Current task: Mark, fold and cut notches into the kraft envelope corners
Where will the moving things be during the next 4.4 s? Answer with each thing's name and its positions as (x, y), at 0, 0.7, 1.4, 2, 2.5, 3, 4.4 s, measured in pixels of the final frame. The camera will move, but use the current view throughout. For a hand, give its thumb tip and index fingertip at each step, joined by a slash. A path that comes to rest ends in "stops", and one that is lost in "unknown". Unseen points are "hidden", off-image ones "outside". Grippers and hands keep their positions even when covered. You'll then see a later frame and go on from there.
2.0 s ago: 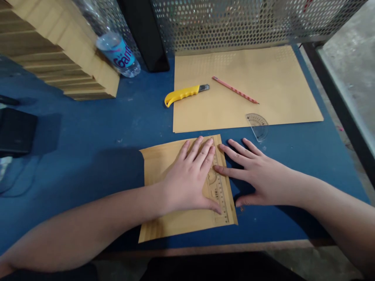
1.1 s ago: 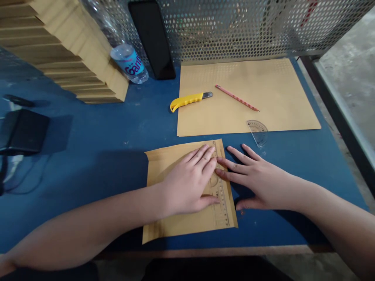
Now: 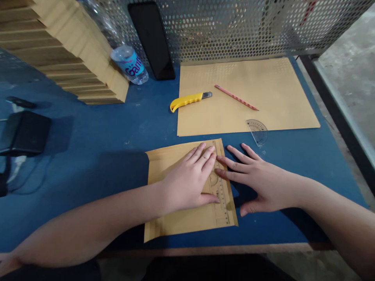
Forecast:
clear plastic protractor: (257, 131) (257, 131) (229, 150) (223, 150) (223, 164) (225, 199) (219, 147)
left hand: (221, 203)/(215, 154) (223, 202)/(216, 152) (222, 201)/(216, 151) (222, 200)/(217, 152) (222, 199)/(217, 152) (219, 194)/(218, 151) (222, 199)/(217, 152)
right hand: (237, 213)/(214, 171) (251, 130)/(260, 123) (226, 150)/(225, 139) (221, 147)/(216, 138) (221, 159)/(215, 153) (226, 196)/(217, 184) (219, 144)/(215, 139)

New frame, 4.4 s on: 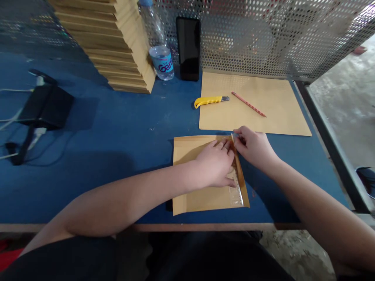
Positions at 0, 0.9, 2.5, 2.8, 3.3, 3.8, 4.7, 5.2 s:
clear plastic ruler: (233, 173) (232, 174) hidden (246, 170) (234, 170) (231, 170) stops
clear plastic protractor: (237, 142) (244, 198) (272, 174) stops
left hand: (236, 185)/(232, 147) (235, 184)/(232, 147) (222, 145)/(228, 133) (223, 153)/(236, 135) (225, 151)/(233, 152) (233, 171)/(231, 153) (233, 185)/(231, 154) (234, 192)/(231, 153)
right hand: (237, 139)/(233, 136) (248, 198)/(238, 191) unknown

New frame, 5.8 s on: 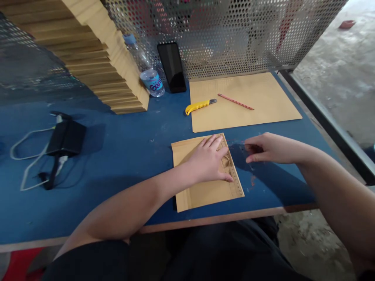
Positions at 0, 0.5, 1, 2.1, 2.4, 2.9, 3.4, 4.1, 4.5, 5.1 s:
clear plastic protractor: (248, 156) (234, 140) (228, 130) (232, 144) (233, 145) (237, 155) (241, 171) (251, 194) (255, 202) (266, 116)
right hand: (245, 159)/(256, 156) (233, 147)/(238, 142) (229, 137)/(233, 132) (237, 143)/(222, 139) (240, 144)/(222, 139) (250, 159)/(227, 154) (256, 175)/(232, 171) (266, 199)/(243, 195) (272, 212)/(248, 208) (263, 119)/(265, 109)

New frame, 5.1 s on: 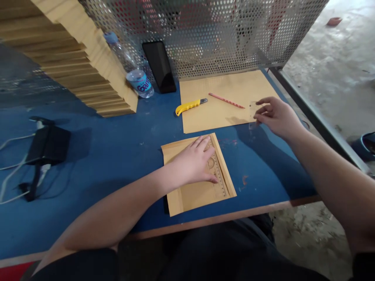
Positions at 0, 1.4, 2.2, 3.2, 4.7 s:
clear plastic protractor: (256, 114) (236, 107) stops
right hand: (253, 118)/(255, 107) (225, 167)/(225, 153) (227, 167)/(220, 158) stops

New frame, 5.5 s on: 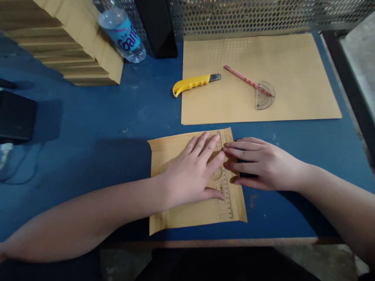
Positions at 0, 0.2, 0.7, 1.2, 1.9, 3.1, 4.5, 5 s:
clear plastic protractor: (265, 95) (265, 95) (265, 95) (265, 95) (265, 95) (265, 95) (237, 141) (230, 140)
right hand: (234, 180)/(226, 168) (234, 181)/(226, 168) (234, 181)/(226, 167) (234, 181)/(226, 168) (234, 180)/(226, 168) (237, 176)/(226, 162) (235, 139)/(230, 128) (231, 136)/(224, 128)

